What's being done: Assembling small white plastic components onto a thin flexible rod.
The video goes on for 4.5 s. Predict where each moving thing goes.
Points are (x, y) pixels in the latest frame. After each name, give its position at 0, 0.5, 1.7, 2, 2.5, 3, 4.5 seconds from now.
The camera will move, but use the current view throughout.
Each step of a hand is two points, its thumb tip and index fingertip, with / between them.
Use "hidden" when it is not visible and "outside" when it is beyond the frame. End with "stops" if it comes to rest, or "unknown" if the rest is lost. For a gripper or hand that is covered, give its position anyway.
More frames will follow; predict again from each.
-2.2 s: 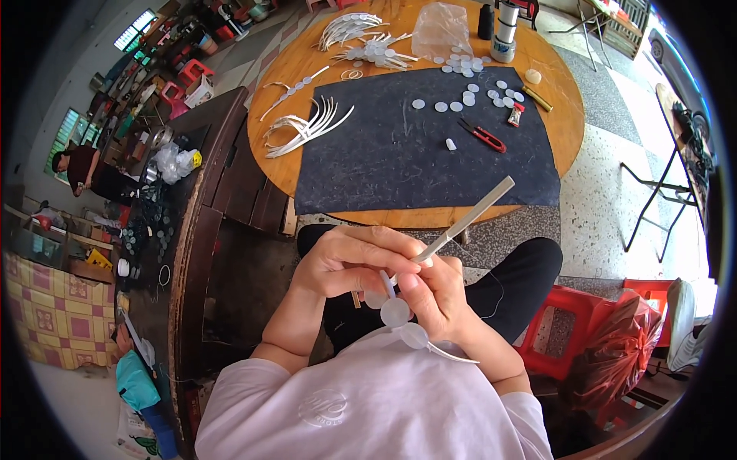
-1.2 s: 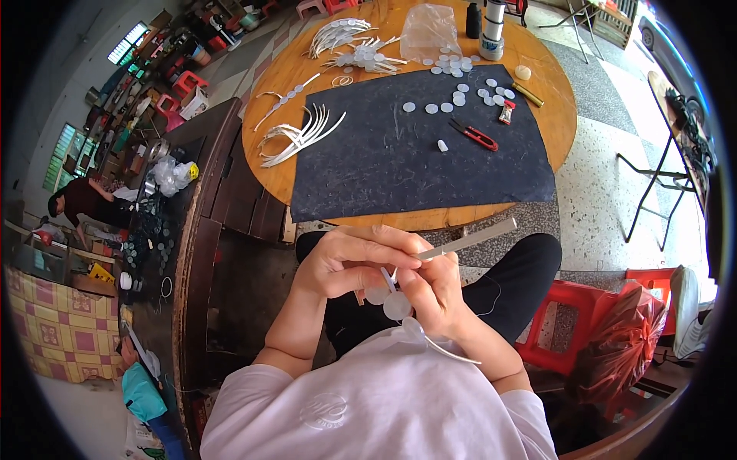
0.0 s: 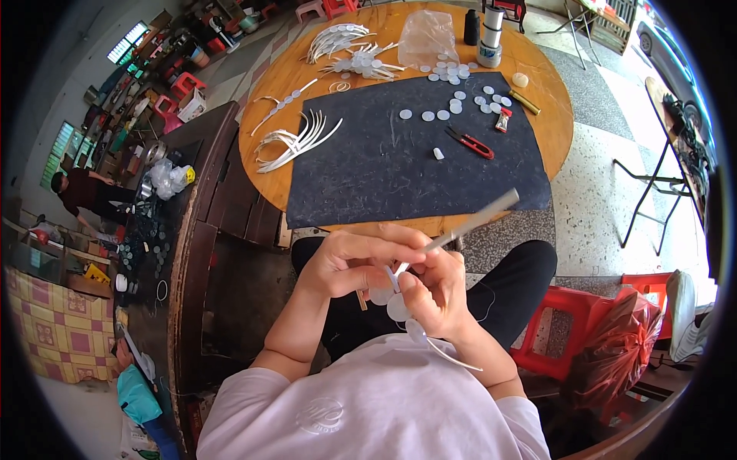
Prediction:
white strap with translucent discs: (394, 284) (387, 294) (390, 280) (389, 278) (345, 247) (329, 256) (395, 270)
left hand: (391, 285)/(412, 261) (381, 284)/(379, 272) (390, 273)/(384, 260) (389, 272)/(383, 259) (336, 241)/(341, 231) (320, 232)/(323, 233) (389, 277)/(407, 252)
right hand: (398, 277)/(401, 264) (394, 287)/(398, 241) (396, 273)/(403, 267) (394, 272)/(401, 266) (357, 275)/(367, 261) (346, 276)/(353, 264) (405, 265)/(412, 262)

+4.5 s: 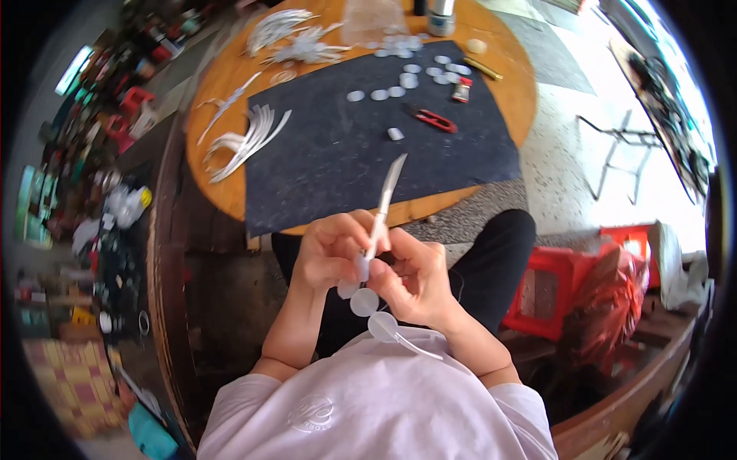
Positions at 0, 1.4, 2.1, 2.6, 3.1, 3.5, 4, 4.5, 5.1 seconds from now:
white strap with translucent discs: (363, 273) (519, 271) (510, 340) (510, 320) (488, 269) (500, 275) (508, 270) (504, 277) (498, 287)
left hand: (357, 282)/(372, 252) (530, 238)/(524, 227) (508, 338)/(527, 328) (515, 315)/(534, 303) (482, 252)/(516, 228) (496, 263)/(521, 251) (503, 264)/(528, 250) (509, 254)/(532, 243) (514, 321)/(543, 315)
right hand: (373, 265)/(379, 260) (547, 298)/(538, 293) (517, 341)/(513, 345) (524, 319)/(523, 322) (537, 290)/(548, 293) (513, 284)/(516, 287) (513, 280)/(518, 272) (527, 266)/(543, 273) (528, 303)/(539, 297)

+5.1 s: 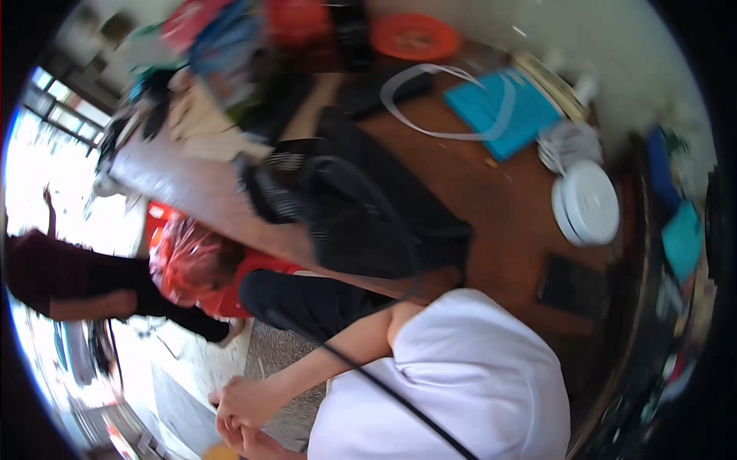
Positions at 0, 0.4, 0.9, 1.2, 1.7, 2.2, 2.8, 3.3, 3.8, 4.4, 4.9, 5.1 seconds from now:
white strap with translucent discs: (264, 439) (267, 442) (264, 432) (268, 432) (260, 412) (294, 437) (317, 450) (309, 446) (308, 454) outside outside (299, 443)
left hand: (258, 402)/(236, 390) (264, 438)/(248, 441) (247, 440)/(263, 440) (250, 453)/(261, 434) outside/(255, 444) outside/(281, 450) outside/(277, 445) outside/(277, 447) outside outside outside outside
right hand: (244, 426)/(237, 426) (261, 437)/(254, 438) (254, 428)/(253, 425) (254, 426)/(249, 425) (245, 407)/(247, 406) (281, 434)/(283, 432) (320, 444)/(312, 446) (311, 444)/(307, 444) (311, 449)/(308, 444) outside/(331, 456) (322, 455)/(324, 451) (281, 451)/(284, 443)

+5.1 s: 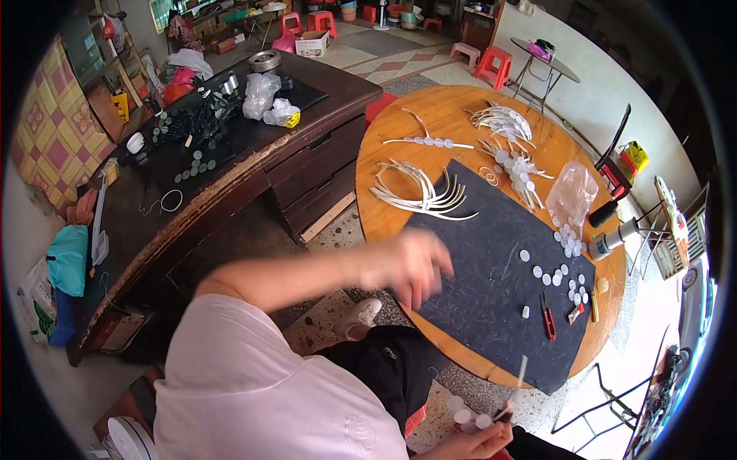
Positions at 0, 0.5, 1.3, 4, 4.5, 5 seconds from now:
white strap with translucent discs: (483, 422) (490, 403) (480, 388) (472, 404) (503, 429) (493, 419)
crumpled clear plastic bag: (260, 94) (238, 93) (251, 89) stops
black oblong case: (284, 84) (284, 84) (287, 80) hidden hidden (307, 85)
left hand: (429, 278)/(443, 270) (271, 91)/(257, 96) (275, 96)/(274, 80) unknown
right hand: (505, 424)/(500, 422) (515, 405)/(507, 405) (505, 385)/(498, 387) (484, 406)/(486, 405) (515, 436)/(513, 433) (500, 424)/(504, 423)

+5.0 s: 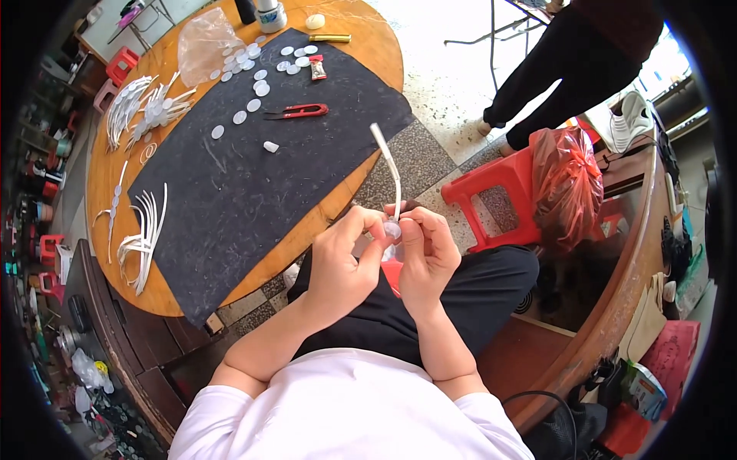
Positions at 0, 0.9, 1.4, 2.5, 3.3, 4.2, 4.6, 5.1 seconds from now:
white strap with translucent discs: (391, 231) (365, 255) (356, 275) (288, 310) (157, 372) (205, 352) (196, 295) (226, 226)
needle with thread: hidden (377, 240) (460, 206) (420, 65) hidden (550, 70) (296, 136) (290, 142)
left hand: (384, 237)/(374, 238) (360, 251)/(357, 241) (360, 279)/(362, 261) (301, 316)/(306, 285) (165, 375)/(163, 341) (204, 346)/(205, 329) (193, 288)/(201, 269) (222, 210)/(218, 196)
right hand: (404, 223)/(405, 217) (382, 235)/(389, 234) (492, 198)/(485, 204) (432, 76)/(413, 75) (555, 81)/(551, 83) (534, 68)/(533, 65) (311, 123)/(307, 121) (300, 135)/(290, 133)

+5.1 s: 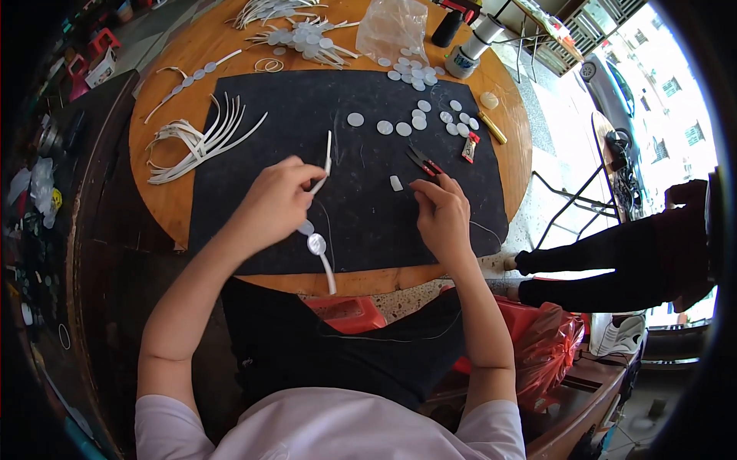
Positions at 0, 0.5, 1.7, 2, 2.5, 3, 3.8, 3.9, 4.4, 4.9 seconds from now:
white strap with translucent discs: (304, 213) (304, 201) (304, 201) (306, 206) (325, 267) (335, 316) (338, 325) (342, 327) (352, 340) (330, 344)
needle with thread: (411, 191) (396, 189) (429, 212) (355, 218) (348, 279) (411, 256) (497, 229) (497, 228) (491, 212) (492, 217)
left hand: (312, 196)/(318, 179) (394, 192)/(394, 176) (321, 170)/(314, 144) (304, 203)/(301, 185) (318, 264)/(315, 252) (339, 323)/(360, 296) (338, 333)/(349, 294) (336, 335)/(348, 300) (349, 338)/(356, 320) (340, 337)/(335, 324)
right hand: (424, 194)/(418, 184) (414, 204)/(406, 191) (437, 220)/(435, 215) (363, 224)/(359, 225) (362, 284)/(354, 284) (421, 263)/(416, 268) (495, 240)/(490, 240) (496, 237)/(491, 237) (494, 226)/(487, 229) (487, 227)/(483, 229)

